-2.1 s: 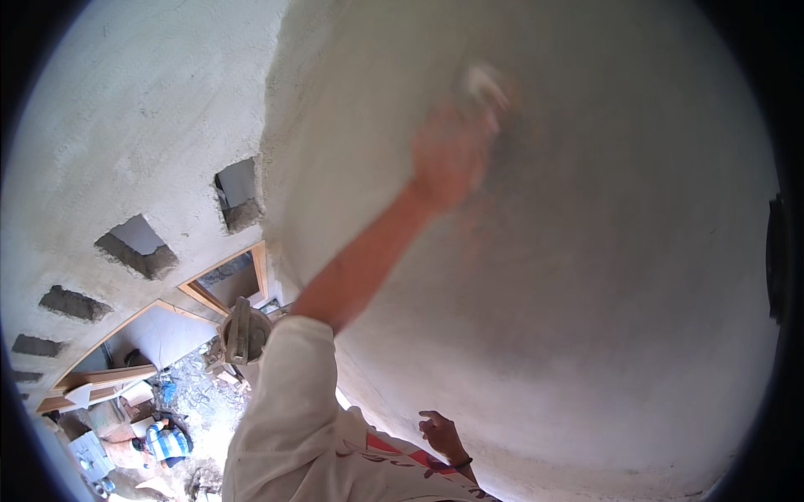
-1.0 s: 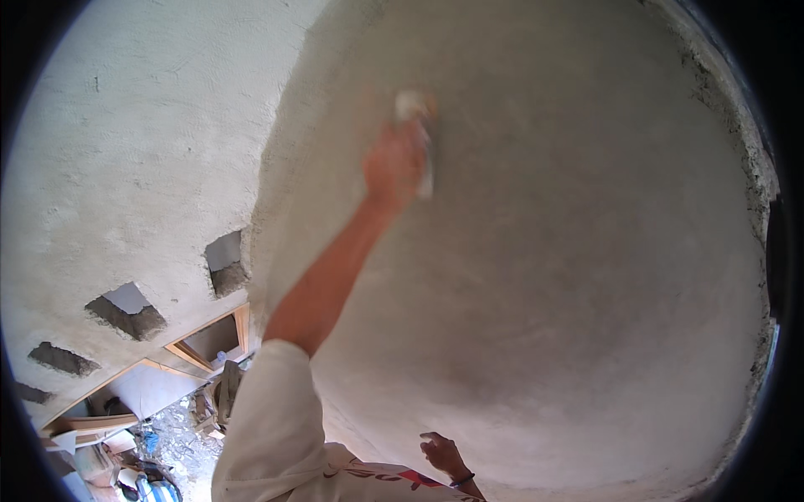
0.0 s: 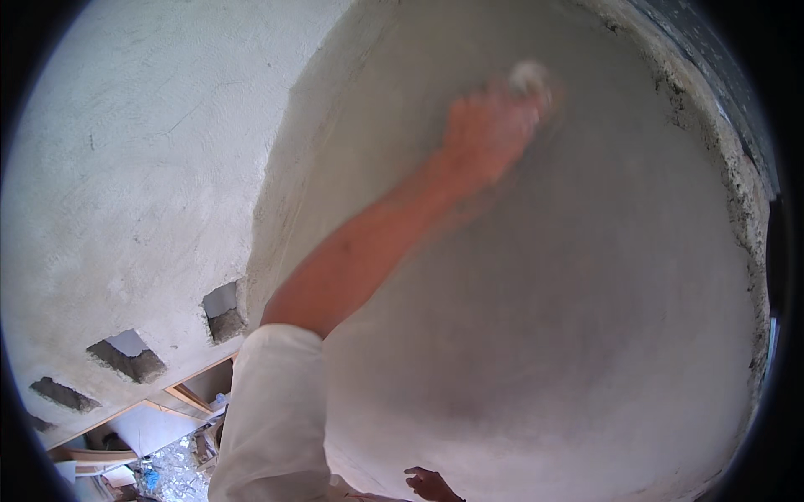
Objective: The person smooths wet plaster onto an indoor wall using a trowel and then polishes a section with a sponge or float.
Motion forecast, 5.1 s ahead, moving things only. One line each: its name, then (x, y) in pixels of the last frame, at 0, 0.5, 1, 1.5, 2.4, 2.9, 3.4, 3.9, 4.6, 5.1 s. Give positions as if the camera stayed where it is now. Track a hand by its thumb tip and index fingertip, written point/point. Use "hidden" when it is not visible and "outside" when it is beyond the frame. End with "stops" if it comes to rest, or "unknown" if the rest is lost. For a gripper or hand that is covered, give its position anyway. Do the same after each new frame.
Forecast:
rectangular plastering trowel: (518, 113) (503, 52) (467, 39) (364, 124) (308, 228) (337, 192) (327, 234) (338, 255) (392, 167) (386, 119)
left hand: (519, 115)/(518, 97) (504, 55)/(507, 41) (475, 44)/(485, 26) (369, 120)/(371, 101) (308, 233)/(307, 213) (344, 189)/(342, 169) (331, 224)/(326, 208) (337, 248)/(329, 229) (397, 157)/(394, 136) (402, 116)/(396, 103)

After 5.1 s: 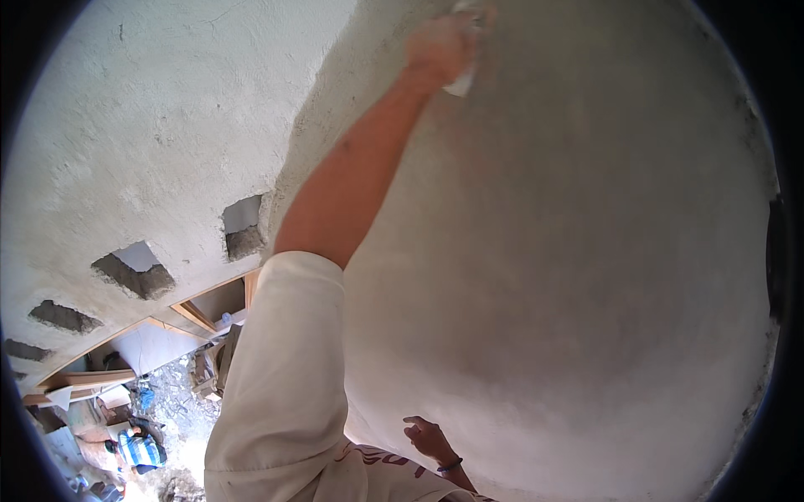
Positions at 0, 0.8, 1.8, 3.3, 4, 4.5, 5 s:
rectangular plastering trowel: (464, 46) (590, 116) (537, 10) (634, 125) (584, 7) (649, 78) (539, 209)
left hand: (482, 46)/(475, 35) (588, 130)/(596, 107) (553, 2)/outside (640, 126)/(645, 116) outside (679, 65)/(675, 46) (534, 231)/(550, 209)
right hand: (407, 431)/(407, 424) (398, 421)/(399, 413) (404, 422)/(404, 413) (396, 412)/(396, 404) (399, 407)/(399, 398) (397, 418)/(398, 410) (397, 438)/(397, 430)

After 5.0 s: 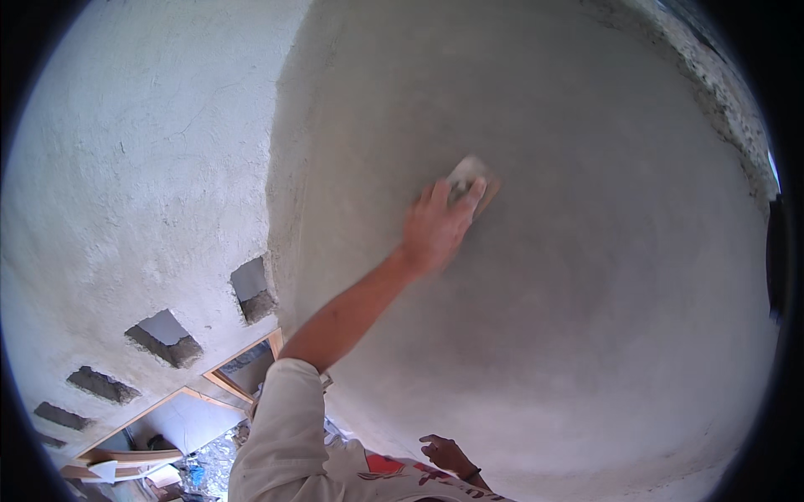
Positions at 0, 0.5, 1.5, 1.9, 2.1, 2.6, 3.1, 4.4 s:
rectangular plastering trowel: (465, 195) (410, 132) (372, 132) (365, 42) (364, 122) (372, 13) (316, 180) (356, 221)
left hand: (468, 215)/(474, 190) (410, 130)/(406, 109) (373, 123)/(366, 106) (368, 22)/(365, 8) (364, 112)/(361, 92) outside (316, 178)/(317, 162) (357, 226)/(351, 208)
right hand: (424, 448)/(423, 441) (430, 447)/(430, 440) (446, 449)/(447, 443) (444, 437)/(444, 430) (440, 445)/(440, 437) (442, 444)/(444, 435) (443, 460)/(444, 451) (447, 454)/(448, 449)

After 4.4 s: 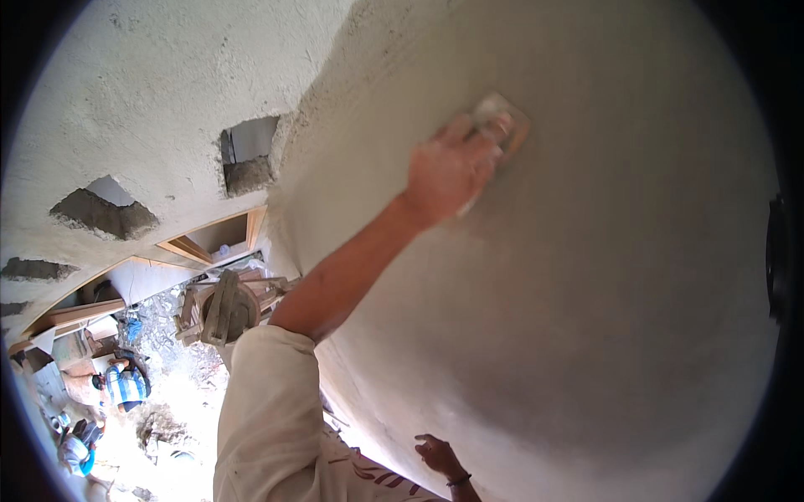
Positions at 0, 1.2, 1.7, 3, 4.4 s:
rectangular plastering trowel: (490, 148) (494, 184) (483, 81) (515, 41) (678, 407)
left hand: (487, 155)/(495, 125) (499, 181)/(509, 151) (496, 73)/(496, 47) (534, 18)/outside (672, 408)/(697, 399)
right hand: (416, 447)/(416, 439) (410, 446)/(409, 437) (414, 443)/(416, 434) (407, 440)/(408, 430) (408, 427)/(411, 416)

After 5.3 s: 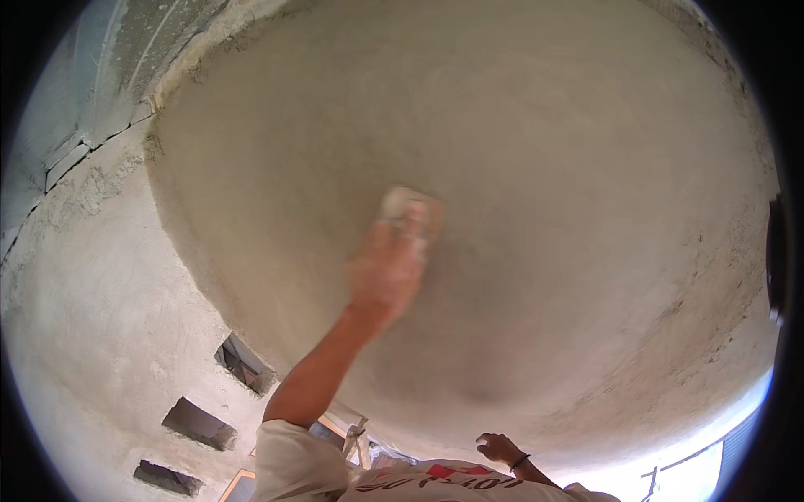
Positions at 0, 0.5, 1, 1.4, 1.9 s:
rectangular plastering trowel: (404, 235) (382, 200) (349, 113) (321, 125) (447, 194)
left hand: (414, 243)/(413, 203) (401, 185)/(379, 156) (357, 85)/(340, 58) (320, 99)/(299, 76) (460, 199)/(462, 152)

